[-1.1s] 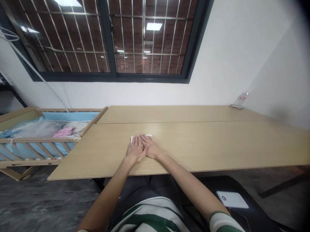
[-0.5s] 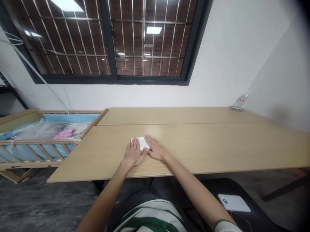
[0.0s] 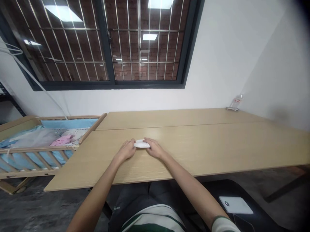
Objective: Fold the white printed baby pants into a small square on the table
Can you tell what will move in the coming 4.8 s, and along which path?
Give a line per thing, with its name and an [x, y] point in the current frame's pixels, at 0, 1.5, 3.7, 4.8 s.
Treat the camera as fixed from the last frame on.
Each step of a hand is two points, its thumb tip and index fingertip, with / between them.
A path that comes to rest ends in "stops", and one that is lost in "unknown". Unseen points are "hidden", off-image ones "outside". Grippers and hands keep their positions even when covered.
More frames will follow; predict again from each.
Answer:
white printed baby pants: [141, 144] [142, 148] [83, 219] [75, 229]
left hand: [134, 148]/[136, 144] [157, 168]/[149, 158] outside/[74, 227] [51, 218]/[52, 217]
right hand: [147, 148]/[142, 142] [137, 162]/[130, 157] [88, 206]/[92, 203] [104, 212]/[103, 201]

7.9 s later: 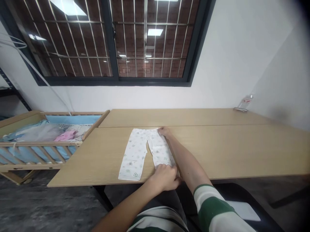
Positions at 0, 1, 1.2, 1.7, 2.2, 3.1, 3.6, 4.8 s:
white printed baby pants: [144, 147] [136, 155] [134, 157] [134, 155] [135, 157] [137, 156] [140, 159] [141, 147]
left hand: [180, 178]/[173, 172] [123, 168]/[121, 180] [119, 172]/[118, 183] [131, 180]/[127, 168] [134, 189]/[136, 176] [128, 183]/[131, 176] [128, 188]/[134, 185] [145, 166]/[141, 156]

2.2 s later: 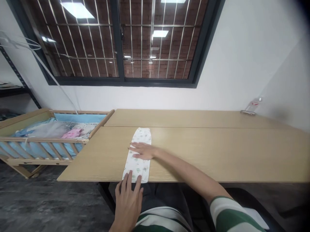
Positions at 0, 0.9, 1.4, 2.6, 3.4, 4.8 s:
white printed baby pants: [139, 157] [142, 155] [145, 159] [146, 147] [145, 151] [146, 146]
left hand: [139, 188]/[141, 176] [132, 182]/[136, 175] [133, 186]/[139, 184] [149, 166]/[145, 156] [148, 171]/[146, 160] [140, 144]/[134, 137]
right hand: [133, 157]/[128, 148] [146, 148]/[142, 144] [155, 186]/[148, 184] [141, 149]/[137, 139] [144, 143]/[141, 136] [155, 140]/[155, 136]

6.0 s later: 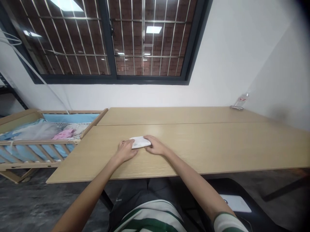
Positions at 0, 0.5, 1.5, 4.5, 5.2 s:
white printed baby pants: [140, 142] [141, 142] [141, 146] [80, 213] [83, 182]
left hand: [137, 149]/[136, 141] [138, 144]/[135, 141] [152, 163]/[145, 153] unknown
right hand: [147, 148]/[143, 137] [146, 133]/[147, 127] [141, 150]/[135, 143] [102, 206]/[102, 194] [124, 158]/[118, 154]

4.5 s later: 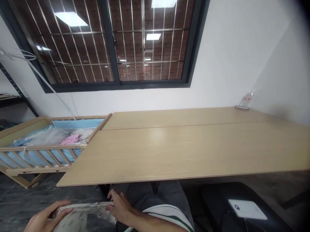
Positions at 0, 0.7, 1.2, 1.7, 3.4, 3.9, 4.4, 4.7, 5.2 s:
white printed baby pants: [86, 218] [90, 185] [146, 147] [147, 157] [146, 148] [145, 148] [137, 152] [134, 157] [134, 158]
right hand: [107, 211]/[107, 199] [129, 161]/[123, 157] [164, 122]/[162, 120] [159, 135]/[157, 134] unknown

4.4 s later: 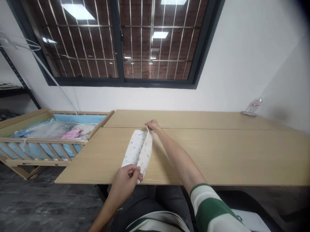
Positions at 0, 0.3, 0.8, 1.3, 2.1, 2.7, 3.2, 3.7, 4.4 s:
white printed baby pants: [139, 153] [136, 158] [135, 159] [136, 154] [139, 157] [150, 158] [151, 161] [153, 154] [152, 152]
left hand: [140, 165]/[140, 176] [123, 172]/[122, 186] [120, 178]/[116, 185] [136, 195]/[135, 180] [143, 192]/[141, 179] [139, 184]/[145, 179] [139, 188]/[144, 184] [144, 141]/[144, 143] [159, 169]/[152, 155]
right hand: [145, 125]/[148, 125] [138, 128]/[138, 127] [134, 129]/[134, 130] [122, 177]/[114, 168] [138, 137]/[137, 132] [151, 144]/[148, 143] [166, 188]/[157, 188] [160, 144]/[159, 140] [148, 148]/[144, 139]

